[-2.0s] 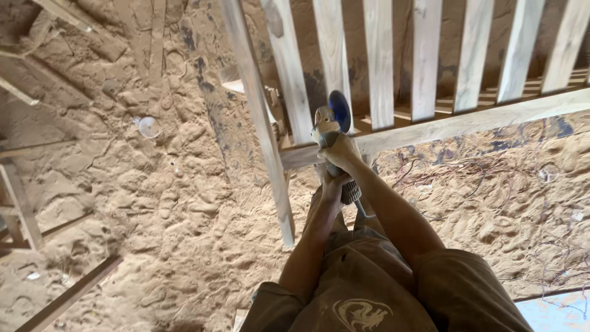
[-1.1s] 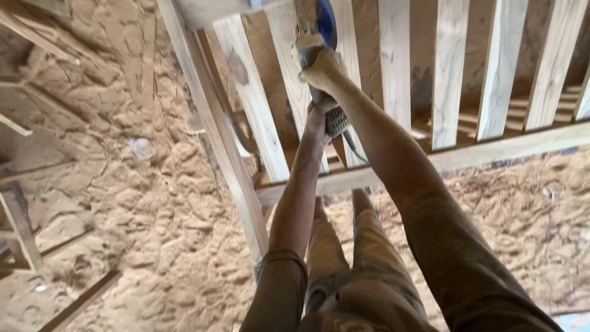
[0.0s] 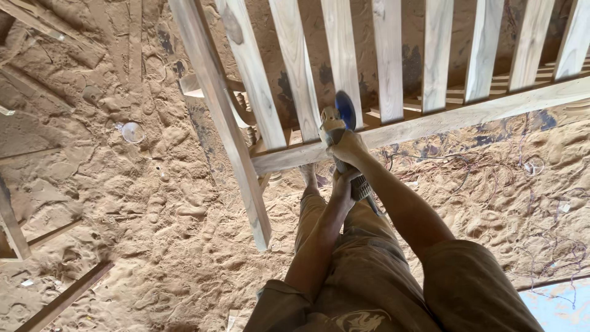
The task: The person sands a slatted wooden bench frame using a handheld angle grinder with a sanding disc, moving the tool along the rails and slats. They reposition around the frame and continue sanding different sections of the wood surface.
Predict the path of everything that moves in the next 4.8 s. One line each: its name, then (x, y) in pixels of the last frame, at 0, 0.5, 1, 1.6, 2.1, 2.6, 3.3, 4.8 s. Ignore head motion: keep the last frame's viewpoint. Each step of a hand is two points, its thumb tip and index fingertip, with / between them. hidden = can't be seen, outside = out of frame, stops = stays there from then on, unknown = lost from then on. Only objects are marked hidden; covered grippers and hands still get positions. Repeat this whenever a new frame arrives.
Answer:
angle grinder with blue sanding disc: (341, 141) (363, 33) (353, 18) (360, 84) (368, 132) (392, 134) (414, 41) (410, 103)
left hand: (361, 167)/(356, 156) (387, 70)/(377, 61) (377, 53)/(371, 43) (380, 117)/(376, 108) (386, 159)/(378, 144) (403, 175)/(396, 156) (436, 82)/(425, 70) (433, 130)/(426, 122)
right hand: (325, 152)/(337, 141) (342, 49)/(359, 34) (334, 34)/outside (344, 98)/(366, 70) (349, 138)/(372, 109) (370, 140)/(388, 121) (389, 57)/(406, 37) (390, 116)/(408, 103)

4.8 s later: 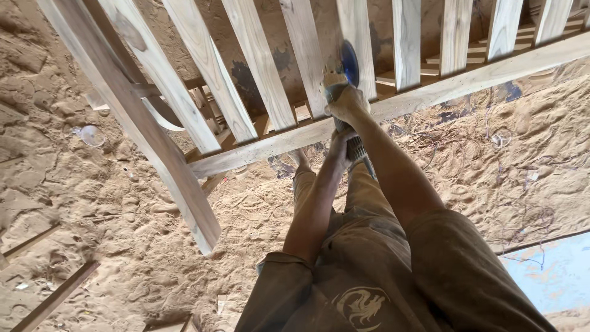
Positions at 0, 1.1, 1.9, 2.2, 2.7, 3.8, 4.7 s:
angle grinder with blue sanding disc: (341, 96) outside (380, 35) (386, 85) (416, 56) (433, 33) (480, 82)
left hand: (363, 124)/(361, 114) outside (406, 63)/(403, 58) (411, 110)/(405, 104) (446, 92)/(430, 81) (467, 60)/(454, 59) (510, 122)/(494, 108)
right hand: (322, 111)/(342, 95) outside (359, 54)/(377, 39) (367, 98)/(385, 88) (395, 69)/(418, 44) (411, 54)/(425, 38) (455, 97)/(466, 83)

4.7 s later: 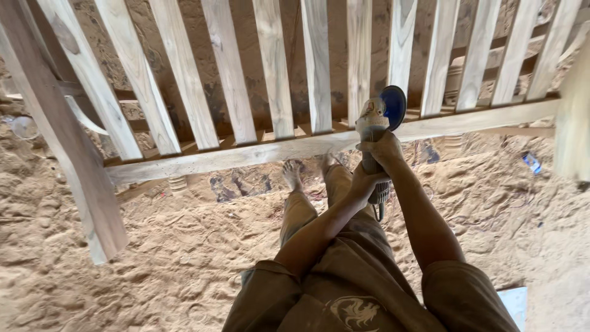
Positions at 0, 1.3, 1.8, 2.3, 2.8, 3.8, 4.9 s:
angle grinder with blue sanding disc: (376, 138) (387, 60) (385, 136) (434, 85) (433, 19) (424, 106) (474, 108)
left hand: (394, 174)/(387, 162) (415, 79)/(406, 77) (411, 152)/(403, 150) (458, 120)/(444, 115) (466, 38)/(453, 35) (450, 123)/(441, 122) (493, 145)/(481, 131)
right hand: (356, 146)/(369, 137) (367, 75)/(382, 68) (370, 144)/(381, 139) (418, 93)/(423, 84) (412, 32)/(426, 22) (405, 118)/(417, 114) (451, 114)/(462, 106)

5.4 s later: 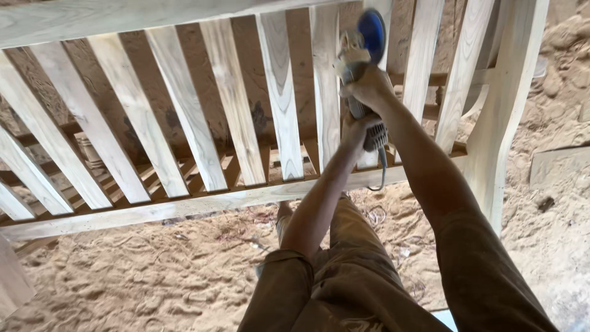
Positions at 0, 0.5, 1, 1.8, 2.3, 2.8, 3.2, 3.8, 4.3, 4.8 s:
angle grinder with blue sanding disc: (360, 76) (357, 69) (356, 141) (383, 154) (408, 66) (402, 66) (401, 108) (396, 174) (432, 180) (455, 102)
left hand: (385, 113)/(377, 101) (380, 100)/(374, 91) (378, 164)/(376, 158) (405, 191)/(395, 178) (436, 96)/(426, 85) (431, 90)/(425, 82) (429, 131)/(421, 126) (420, 192)/(411, 184) (448, 220)/(438, 201) (477, 142)/(465, 131)
right hand: (337, 95)/(355, 78) (332, 86)/(352, 77) (336, 153)/(351, 147) (365, 163)/(376, 154) (381, 81)/(399, 60) (376, 79)/(398, 66) (377, 120)/(390, 111) (375, 182)/(385, 175) (412, 183)/(420, 174) (433, 113)/(443, 91)

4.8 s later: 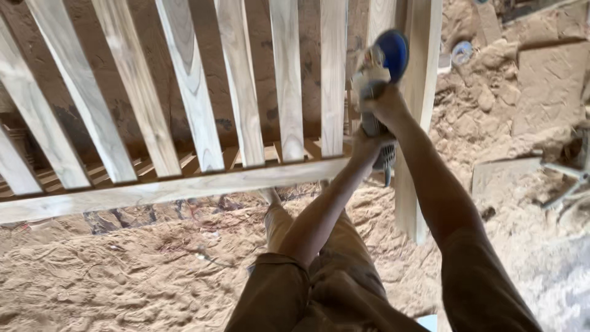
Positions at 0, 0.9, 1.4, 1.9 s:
angle grinder with blue sanding disc: (377, 94) (368, 43) (365, 90) (363, 156)
left hand: (399, 135)/(389, 125) (398, 71)/(395, 65) (393, 116)/(389, 113) (386, 176)/(382, 172)
right hand: (356, 104)/(367, 84) (347, 60)/(364, 47) (344, 101)/(356, 94) (341, 165)/(353, 158)

